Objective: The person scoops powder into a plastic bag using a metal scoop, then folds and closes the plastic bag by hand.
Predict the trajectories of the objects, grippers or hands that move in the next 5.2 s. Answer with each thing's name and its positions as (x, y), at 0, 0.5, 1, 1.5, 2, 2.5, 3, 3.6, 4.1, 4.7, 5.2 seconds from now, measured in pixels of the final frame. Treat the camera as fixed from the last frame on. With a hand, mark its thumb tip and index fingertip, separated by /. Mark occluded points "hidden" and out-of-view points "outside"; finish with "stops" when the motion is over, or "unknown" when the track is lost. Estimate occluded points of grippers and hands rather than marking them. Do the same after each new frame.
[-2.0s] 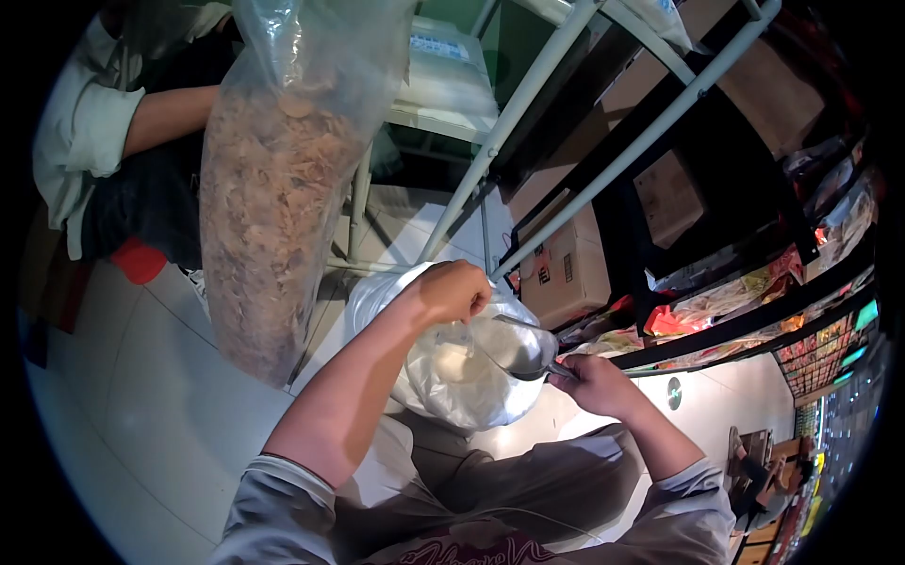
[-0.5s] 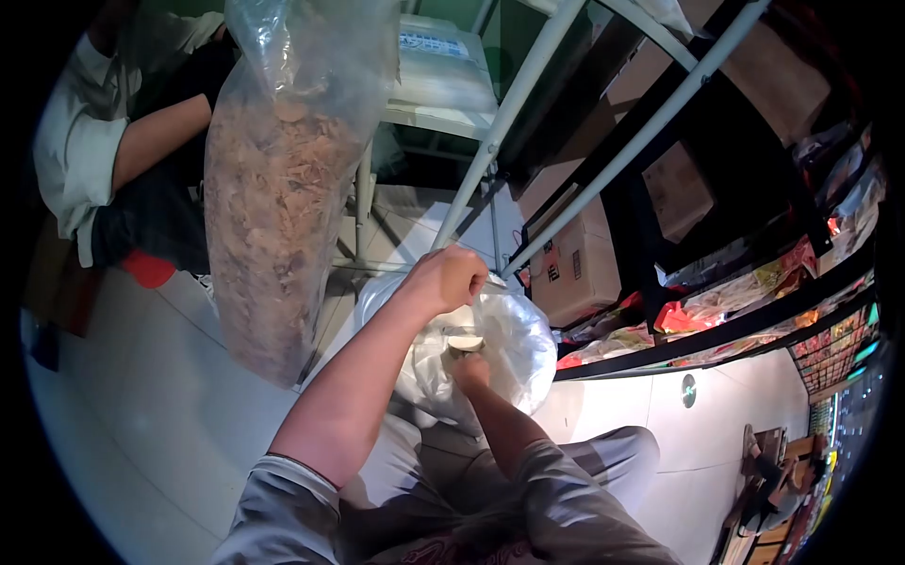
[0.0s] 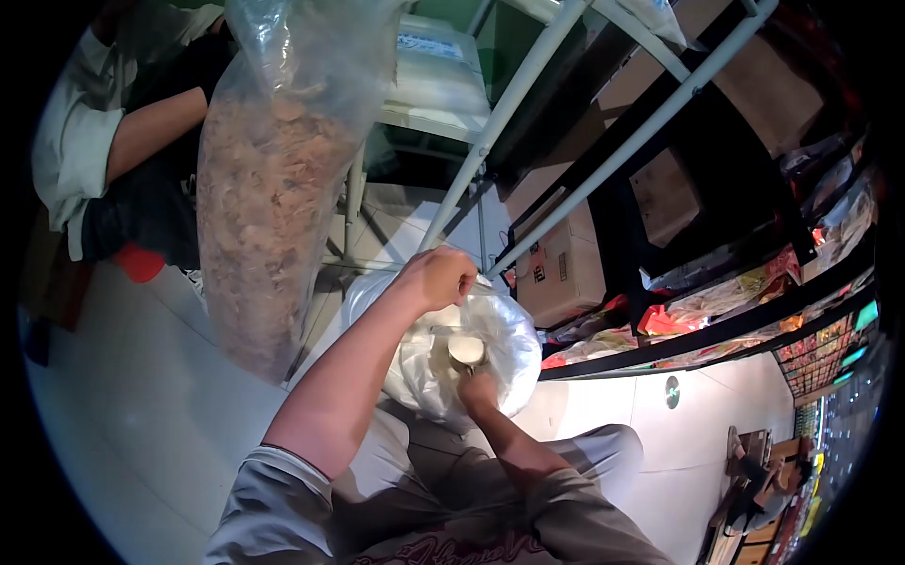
metal scoop: (465, 352) (490, 388) (524, 369) (502, 345) (505, 330) (539, 361) (457, 349) (462, 346) (485, 373) (516, 374) (503, 350)
left hand: (455, 290)/(458, 287) (448, 287)/(450, 288) (449, 291)/(450, 289) (450, 298)/(454, 295) (452, 302)/(455, 298) (450, 294)/(453, 292) (452, 293)/(452, 283) (446, 289)/(444, 278) (445, 287)/(444, 277) (438, 300)/(442, 290) (440, 310)/(443, 303)
right hand: (462, 367)/(468, 380) (485, 425)/(487, 437) (523, 418)/(523, 429) (531, 380)/(537, 392) (538, 349)/(555, 345) (574, 393)/(588, 397) (459, 361)/(463, 365) (461, 360)/(469, 371) (485, 408)/(491, 422) (520, 423)/(527, 427) (533, 384)/(545, 387)

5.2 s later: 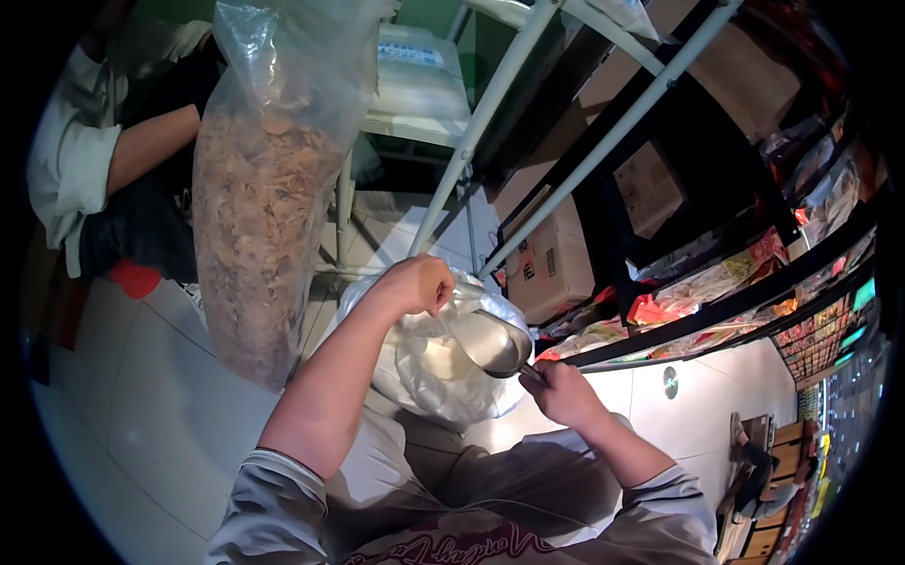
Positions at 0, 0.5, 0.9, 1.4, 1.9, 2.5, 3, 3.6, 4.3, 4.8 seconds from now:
metal scoop: (493, 345) (498, 328) (525, 344) (456, 372) (446, 339) (449, 342) (455, 358) (493, 379) (502, 356) (486, 344)
small clear plastic bag with blue print: (438, 326) (447, 326) (452, 322) (432, 306) (433, 299) (427, 312) (437, 317) (460, 314) (462, 322) (458, 328)
left hand: (431, 309)/(433, 302) (436, 308)/(440, 303) (438, 303)/(441, 297) (434, 283)/(433, 276) (431, 267)/(431, 266) (423, 278)/(424, 279) (436, 288)/(432, 288) (434, 288)/(435, 285) (436, 300)/(444, 288) (435, 304)/(446, 290)
right hand: (525, 376)/(537, 379) (539, 349)/(551, 340) (563, 367)/(578, 362) (476, 393)/(482, 394) (438, 359)/(445, 365) (444, 360)/(451, 370) (454, 383)/(462, 394) (489, 419)/(499, 432) (506, 406)/(513, 418) (509, 380)/(520, 384)

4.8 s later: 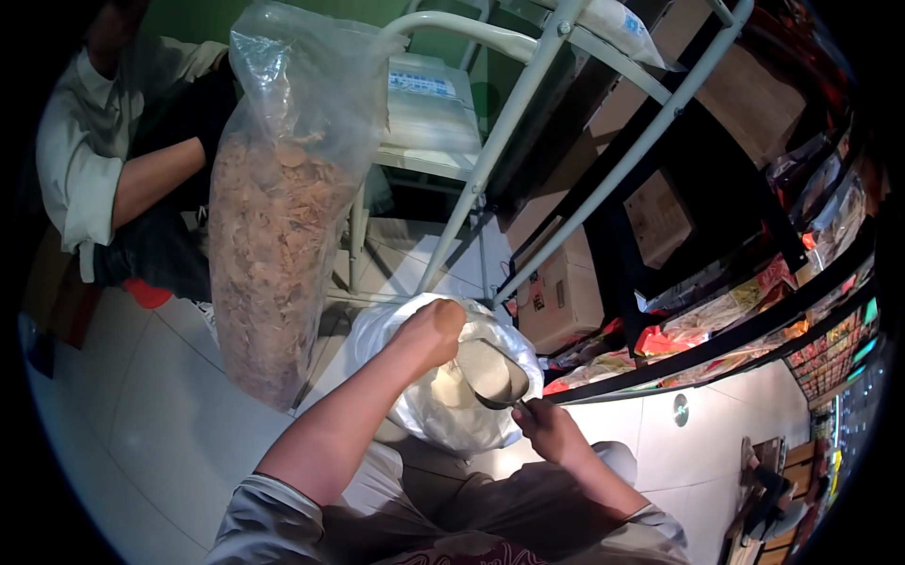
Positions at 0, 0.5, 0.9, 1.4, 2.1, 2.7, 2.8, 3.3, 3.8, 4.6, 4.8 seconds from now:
metal scoop: (492, 374) (497, 358) (489, 349) (497, 356) (509, 357) (511, 357) (514, 358) (535, 358) (537, 353) (482, 407) (479, 407)
small clear plastic bag with blue print: (464, 359) (469, 358) (458, 354) (470, 364) (478, 366) (473, 366) (476, 369) (483, 355) (481, 350) (444, 341) (436, 338)
left hand: (442, 335)/(454, 321) (440, 337)/(453, 322) (445, 337)/(453, 322) (452, 335)/(456, 327) (453, 335)/(456, 329) (456, 336)/(459, 333) (463, 337)/(465, 332) (460, 337)/(466, 329) (459, 331)/(466, 323) (429, 312)/(435, 310) (425, 301)/(428, 302)
right hand: (513, 411)/(524, 415) (518, 369)/(535, 373) (528, 372)/(540, 367) (540, 377)/(551, 374) (550, 389)/(559, 384) (555, 385)/(564, 378) (561, 383)/(562, 370) (575, 379)/(580, 379) (577, 377)/(582, 376) (502, 413)/(512, 405) (495, 415)/(503, 413)

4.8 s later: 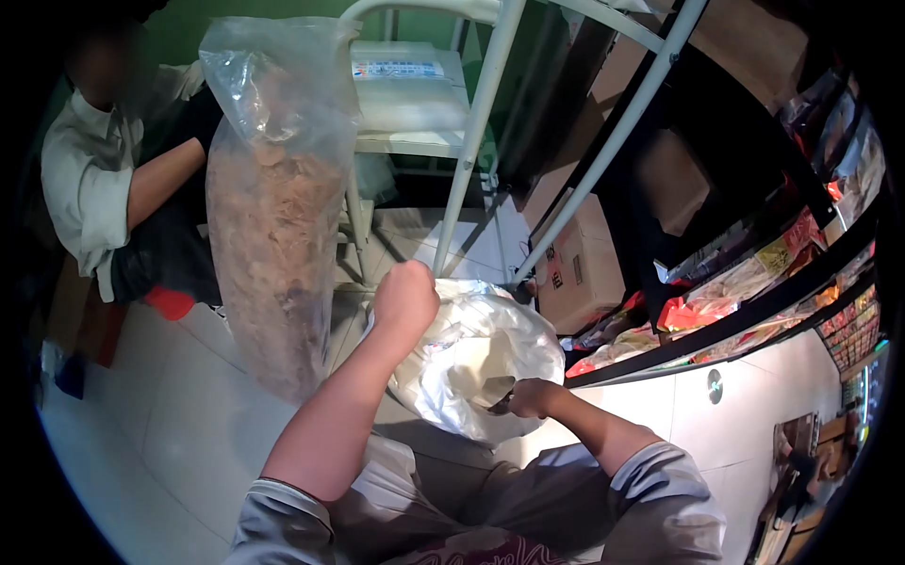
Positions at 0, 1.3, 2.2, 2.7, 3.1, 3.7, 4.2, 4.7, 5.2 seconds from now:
metal scoop: (495, 394) (471, 358) (496, 389) (516, 386) (497, 353) (480, 337) (480, 324) (500, 309) (496, 382)
small clear plastic bag with blue print: (440, 323) (428, 332) (453, 332) (453, 328) (453, 328) (456, 334) (464, 331) (453, 326) (445, 324)
left hand: (425, 286)/(429, 286) (425, 296)/(430, 286) (429, 311)/(442, 296) (426, 313)/(437, 296) (425, 314)/(440, 298) (427, 320)/(444, 305) (438, 320)/(452, 303) (435, 310)/(443, 295) (434, 289)/(439, 282)
right hand: (512, 402)/(521, 399) (470, 379)/(480, 387) (500, 428)/(514, 432) (518, 440)/(529, 442) (518, 405)/(525, 407) (515, 359)/(528, 358) (509, 333)/(527, 329) (551, 328)/(565, 323) (519, 403)/(532, 401)

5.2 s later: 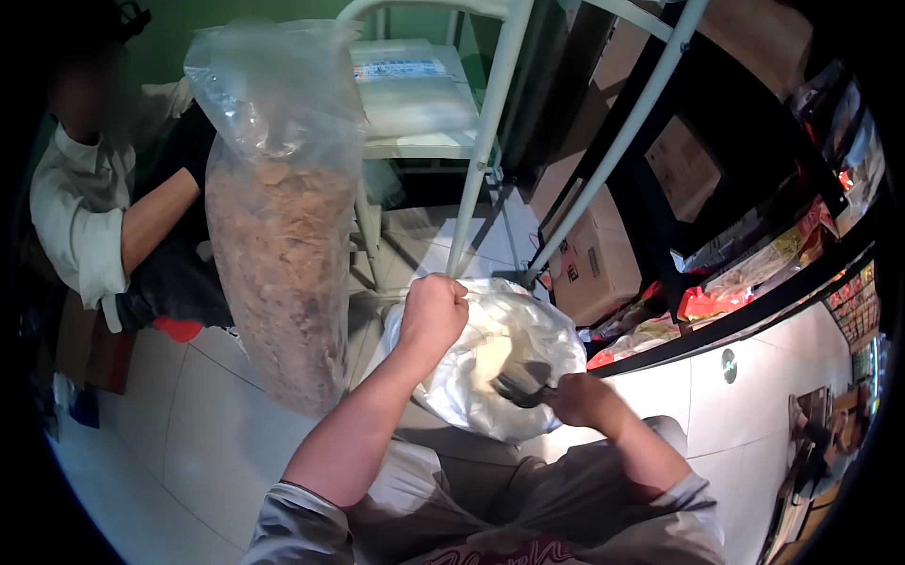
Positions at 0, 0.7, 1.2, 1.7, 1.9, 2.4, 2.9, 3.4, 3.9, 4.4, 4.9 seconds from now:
metal scoop: (523, 384) (500, 382) stops
small clear plastic bag with blue print: (470, 332) (482, 336) (488, 334) (471, 346) (464, 347) (450, 337) (471, 329) (476, 327) (481, 320) (461, 331) (447, 331)
left hand: (456, 297)/(461, 289) (455, 326)/(469, 315) (451, 328)/(462, 322) (431, 315)/(443, 311) (415, 316)/(429, 309) (411, 363)/(390, 343) (432, 349)/(421, 351) (389, 340)/(398, 336) (415, 319)/(412, 320) (394, 315)/(399, 325) (399, 323)/(388, 326)
right hand: (547, 403)/(559, 399) (507, 417)/(510, 413) (510, 350)/(506, 329) (487, 329)/(480, 320) (473, 308)/(470, 302) (460, 292)/(460, 290) (487, 285)/(486, 283) (512, 264)/(511, 264) (519, 264)/(517, 270) (513, 287)/(514, 291) (493, 295)/(493, 298)

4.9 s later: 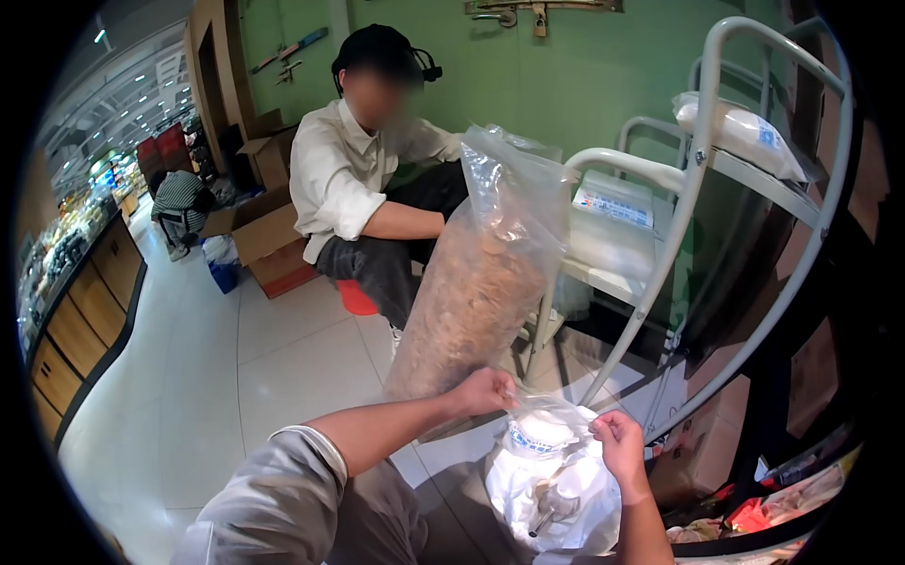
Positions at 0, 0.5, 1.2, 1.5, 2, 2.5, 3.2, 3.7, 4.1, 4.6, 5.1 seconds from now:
small clear plastic bag with blue print: (546, 425) (541, 425) (540, 431) (536, 432) (534, 430) (527, 431) (526, 438) (534, 440) (531, 439) (530, 445) (526, 446)
left hand: (517, 398)/(509, 396) (513, 414)/(517, 399) (511, 403)/(511, 402) (506, 407)/(506, 404) (506, 403)/(505, 401) (503, 403)/(504, 403) (522, 431)/(533, 408) (531, 425)/(528, 419) stops
right hand: (595, 420)/(594, 422) (578, 424)/(584, 414) (582, 430)/(585, 427) (578, 431)/(582, 428) (575, 428)/(579, 429) (558, 430)/(563, 425) (555, 432)/(561, 429) (560, 434)/(565, 435) (552, 432)/(555, 427) (551, 434)/(553, 434) (550, 435)/(548, 432)

